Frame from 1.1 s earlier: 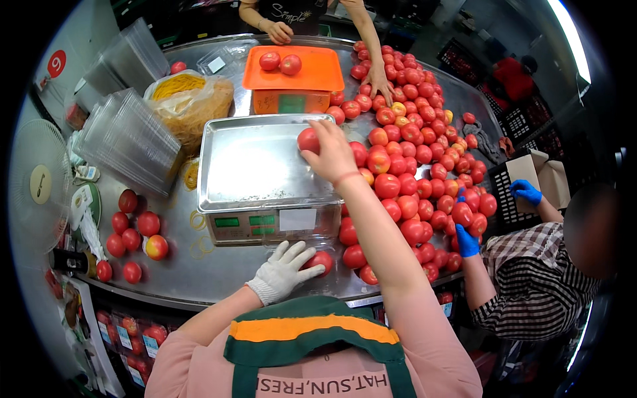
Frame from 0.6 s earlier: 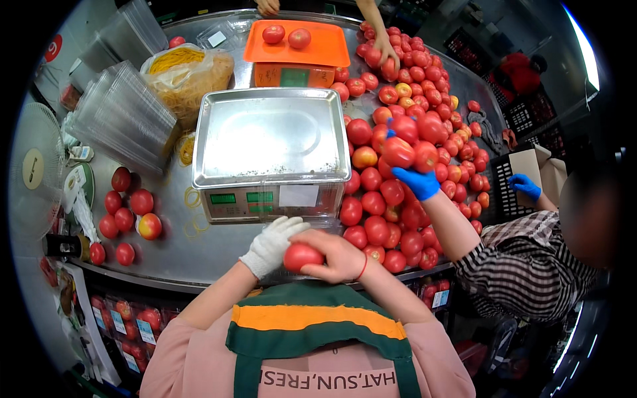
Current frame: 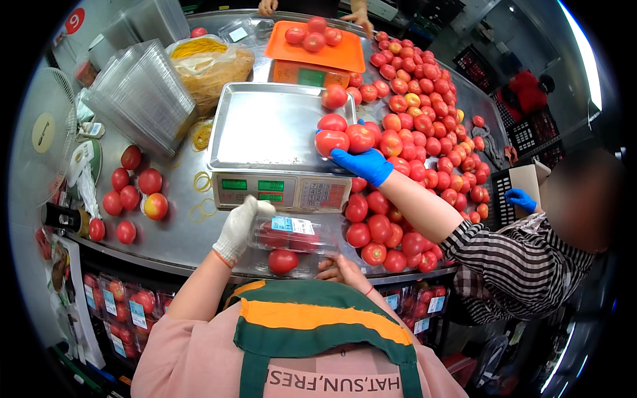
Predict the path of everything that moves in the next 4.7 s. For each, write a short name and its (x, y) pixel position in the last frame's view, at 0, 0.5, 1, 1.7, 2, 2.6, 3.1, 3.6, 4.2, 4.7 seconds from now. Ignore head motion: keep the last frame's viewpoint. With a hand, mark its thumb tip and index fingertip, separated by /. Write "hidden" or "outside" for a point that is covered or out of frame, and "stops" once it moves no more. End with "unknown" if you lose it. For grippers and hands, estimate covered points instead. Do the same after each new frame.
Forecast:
red tomato: (283, 262) (283, 262) (283, 262) (283, 262) (283, 262) (283, 262) (281, 260) (260, 219) hidden hidden
clear plastic tomato box with blue label: (291, 242) (284, 243) (260, 237) (260, 237) (260, 237) (262, 237) (269, 238) (225, 213) (99, 329) (97, 330)
yellow rubber band: (208, 208) (208, 208) (208, 208) (275, 215) (257, 210) (264, 216) hidden hidden hidden hidden
left hand: (251, 198)/(269, 203) (258, 250)/(243, 227) (199, 202)/(190, 189) (272, 219)/(270, 212) (231, 177)/(237, 179) (238, 208)/(233, 203) (240, 234)/(243, 236) (219, 239)/(229, 208) (100, 336)/(102, 328) (105, 315)/(96, 310)
right hand: (335, 255)/(325, 251) (313, 259)/(326, 226) (290, 261)/(294, 259) (280, 225)/(279, 218) (277, 240)/(281, 238) (292, 220)/(294, 237) (298, 225)/(294, 241) (301, 228)/(287, 206) (314, 222)/(309, 226) (319, 221)/(315, 224)

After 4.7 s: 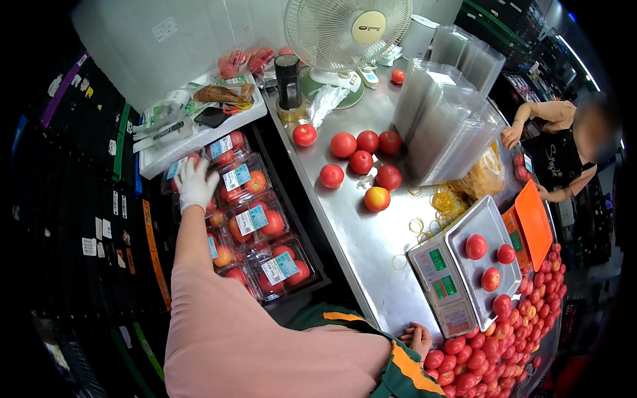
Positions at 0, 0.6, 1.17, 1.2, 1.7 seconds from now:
left hand: (207, 175)/(204, 161) (220, 178)/(216, 172) (232, 165)/(210, 161) (230, 166)/(211, 160) (207, 199)/(191, 196)

